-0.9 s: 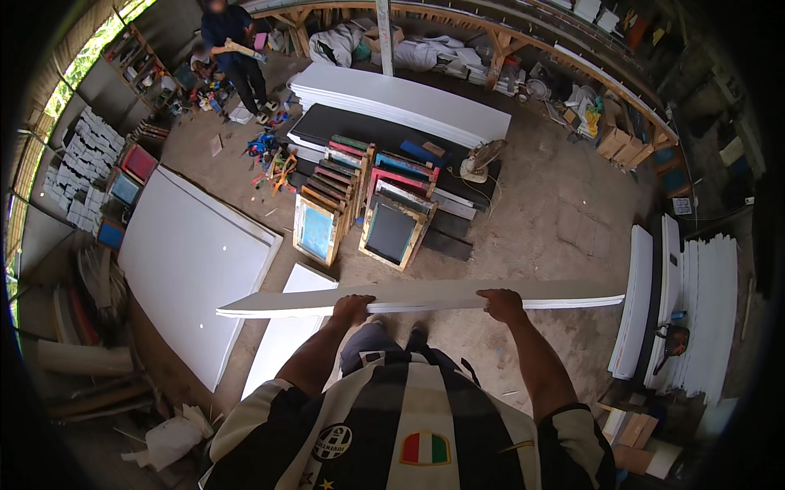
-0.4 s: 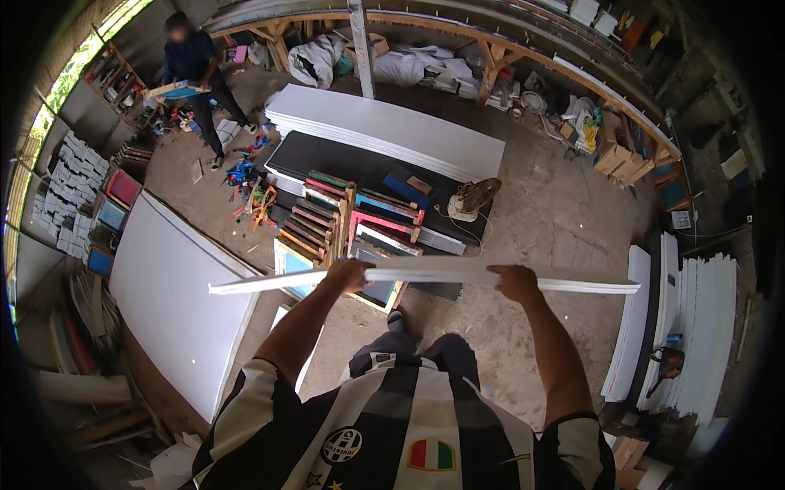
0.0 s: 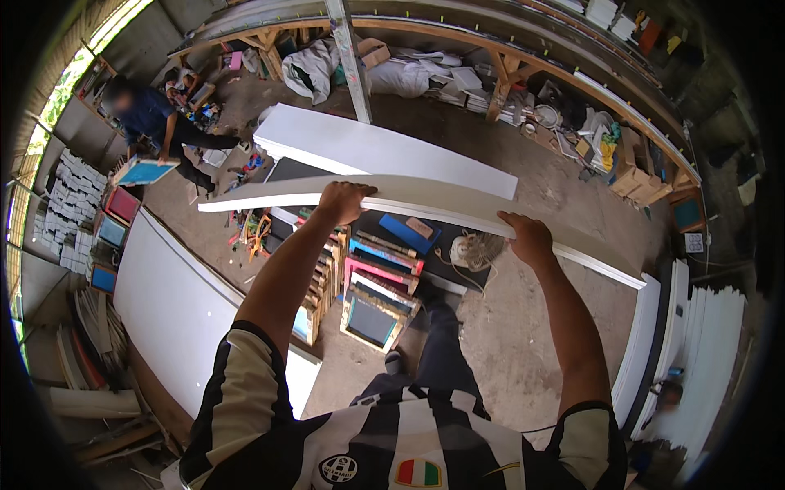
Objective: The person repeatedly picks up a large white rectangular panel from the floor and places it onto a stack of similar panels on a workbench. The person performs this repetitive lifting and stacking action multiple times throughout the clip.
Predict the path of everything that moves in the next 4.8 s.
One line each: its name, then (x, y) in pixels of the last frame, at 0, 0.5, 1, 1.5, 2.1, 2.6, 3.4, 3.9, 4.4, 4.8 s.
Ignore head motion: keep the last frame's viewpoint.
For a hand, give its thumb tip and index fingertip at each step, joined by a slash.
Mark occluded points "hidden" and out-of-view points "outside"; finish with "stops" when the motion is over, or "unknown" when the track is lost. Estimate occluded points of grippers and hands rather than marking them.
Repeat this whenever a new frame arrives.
bundle of long white panels: (423, 200) (404, 138) (391, 148) (413, 156) (438, 158) (429, 162) (409, 153) (399, 148) (387, 153) (384, 147)
left hand: (363, 209)/(372, 189) (350, 156)/(366, 144) (346, 162)/(348, 146) (391, 179)/(378, 189) (385, 178)/(374, 182) (372, 178)/(363, 186) (380, 181)/(359, 192) (392, 179)/(370, 196) (395, 180)/(375, 199) (404, 185)/(382, 195)
right hand: (507, 242)/(499, 213) (454, 186)/(445, 169) (437, 194)/(427, 178) (415, 196)/(412, 181) (528, 212)/(537, 224) (510, 210)/(518, 224) (503, 209)/(521, 209) (444, 177)/(448, 163) (468, 174)/(476, 163) (465, 202)/(464, 187)

